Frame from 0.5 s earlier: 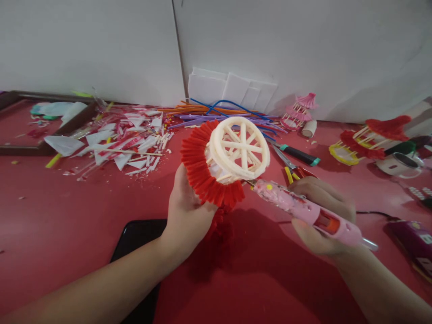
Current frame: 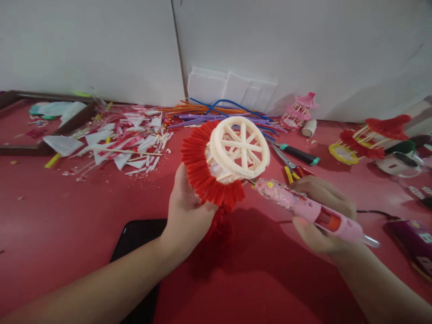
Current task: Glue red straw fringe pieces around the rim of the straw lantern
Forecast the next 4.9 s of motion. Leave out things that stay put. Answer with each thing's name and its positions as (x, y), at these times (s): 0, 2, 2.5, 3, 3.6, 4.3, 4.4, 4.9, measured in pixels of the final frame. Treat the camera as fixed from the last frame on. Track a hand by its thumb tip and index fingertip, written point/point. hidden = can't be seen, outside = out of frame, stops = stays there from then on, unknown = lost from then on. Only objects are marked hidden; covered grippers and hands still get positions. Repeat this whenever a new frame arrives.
cream lantern with red fringe: (226, 162) (223, 157) (221, 156) (219, 155) (208, 148) (215, 151) (215, 151) (234, 170)
pink hot glue gun: (307, 210) (313, 210) (314, 210) (310, 213) (265, 192) (269, 191) stops
short red fringe piece: hidden hidden hidden hidden hidden hidden (224, 237) (271, 197)
right hand: (296, 209)/(293, 204) (301, 211)/(299, 211) (300, 211)/(299, 211) (297, 213)/(296, 209) (278, 200)/(269, 188) (241, 241)/(226, 244) (242, 240)/(226, 242) (277, 207)/(275, 201)

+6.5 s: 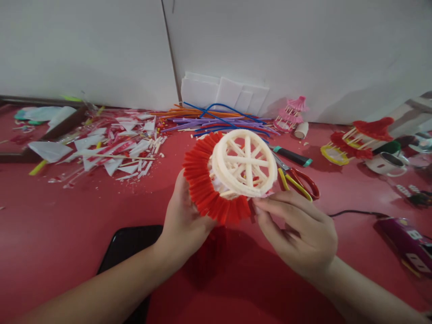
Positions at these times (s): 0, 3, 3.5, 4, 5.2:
cream lantern with red fringe: (232, 176) (203, 161) hidden hidden (193, 155)
pink hot glue gun: hidden (305, 226) (302, 235) (302, 237) (257, 197)
left hand: (237, 207)/(211, 168) (219, 193)/(207, 177) unknown
right hand: (266, 209)/(255, 205) (291, 220)/(287, 203) (291, 225)/(283, 216) (292, 221)/(285, 219) (282, 204)/(269, 193)

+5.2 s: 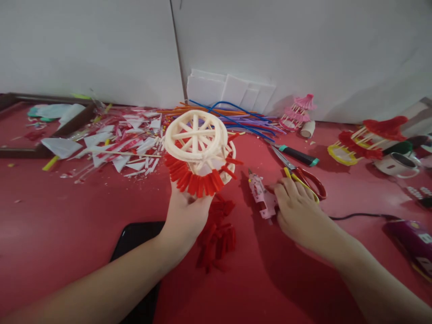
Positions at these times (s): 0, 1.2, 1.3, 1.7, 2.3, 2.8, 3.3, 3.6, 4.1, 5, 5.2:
cream lantern with red fringe: (199, 153) (207, 154) (207, 154) (208, 155) (230, 165) (241, 172) (239, 170) (239, 170) (240, 170) (234, 166) (237, 168)
short red fringe piece: hidden (243, 240) (245, 240) (253, 232) (265, 206) (273, 194) (266, 192) (268, 192) (270, 192) (267, 187) (267, 188)
left hand: (222, 178)/(211, 158) (220, 186)/(203, 158) (220, 185)/(202, 156) (221, 186)/(203, 156) (237, 197)/(213, 164) (243, 204)/(218, 166) (242, 206)/(219, 164) (244, 208)/(220, 163) (244, 214)/(220, 165) (246, 202)/(221, 162) (249, 207)/(222, 159)
right hand: (287, 204)/(274, 192) (252, 234)/(240, 239) (248, 236)/(242, 240) (251, 234)/(249, 236) (281, 211)/(268, 207) (284, 208)/(271, 203) (281, 201)/(268, 202) (278, 203)/(270, 205) (277, 201)/(273, 205) (285, 205)/(282, 198) (283, 202)/(276, 201)

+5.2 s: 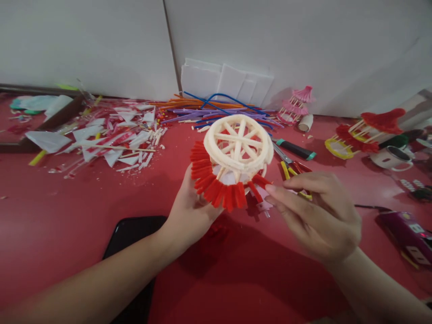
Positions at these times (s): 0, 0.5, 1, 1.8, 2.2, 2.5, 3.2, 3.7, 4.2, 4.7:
cream lantern with red fringe: (232, 161) (240, 166) (238, 165) (233, 162) (216, 154) (211, 152) (202, 147) (211, 151) (221, 160) (232, 168)
short red fringe piece: (262, 182) (270, 195) (268, 193) (264, 188) (253, 174) (249, 170) (239, 160) (247, 165) hidden hidden
short red fringe piece: hidden hidden hidden hidden hidden hidden hidden (245, 218) (262, 198) (252, 207)
left hand: (244, 200)/(217, 152) (248, 212)/(240, 184) (247, 210)/(234, 163) (243, 202)/(226, 157) (238, 190)/(208, 151) (232, 182)/(208, 154) (223, 178)/(198, 151) (232, 184)/(204, 152) unknown
right hand: (278, 195)/(271, 194) (279, 206)/(286, 209) (280, 207)/(281, 208) (281, 201)/(281, 195) (282, 195)/(267, 181) (281, 194)/(268, 180) (249, 234)/(229, 238) (258, 222)/(244, 212) (273, 207)/(269, 202) (265, 207)/(253, 203)

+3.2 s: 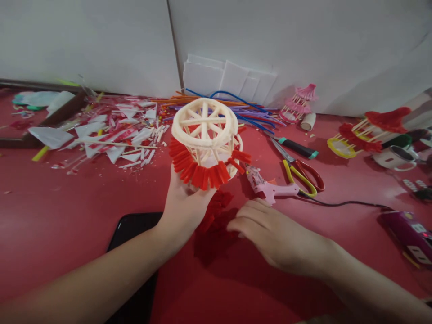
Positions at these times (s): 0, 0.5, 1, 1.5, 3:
cream lantern with red fringe: (205, 144) (213, 149) (223, 157) (234, 166) (236, 165)
short red fringe piece: (242, 157) (249, 163) hidden hidden hidden
short red fringe piece: hidden (247, 215) (264, 196) (254, 204) (255, 205)
left hand: (225, 176)/(200, 148) (234, 181)/(206, 149) unknown
right hand: (250, 231)/(231, 235) (260, 220)/(246, 209) (275, 204)/(272, 200) (267, 205)/(255, 201) (266, 208)/(260, 209)

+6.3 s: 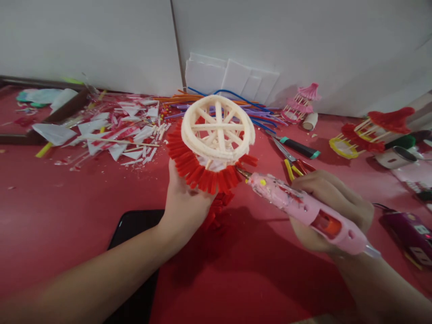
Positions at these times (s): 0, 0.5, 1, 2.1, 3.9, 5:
cream lantern with red fringe: hidden (210, 143) (214, 145) hidden hidden (236, 160)
pink hot glue gun: (307, 210) (309, 211) (317, 206) (279, 185) (266, 196) (266, 196)
right hand: (294, 203)/(292, 199) (296, 205)/(294, 197) (306, 201)/(301, 200) (284, 192)/(278, 182) (275, 195)/(270, 190) (274, 195)/(272, 196)

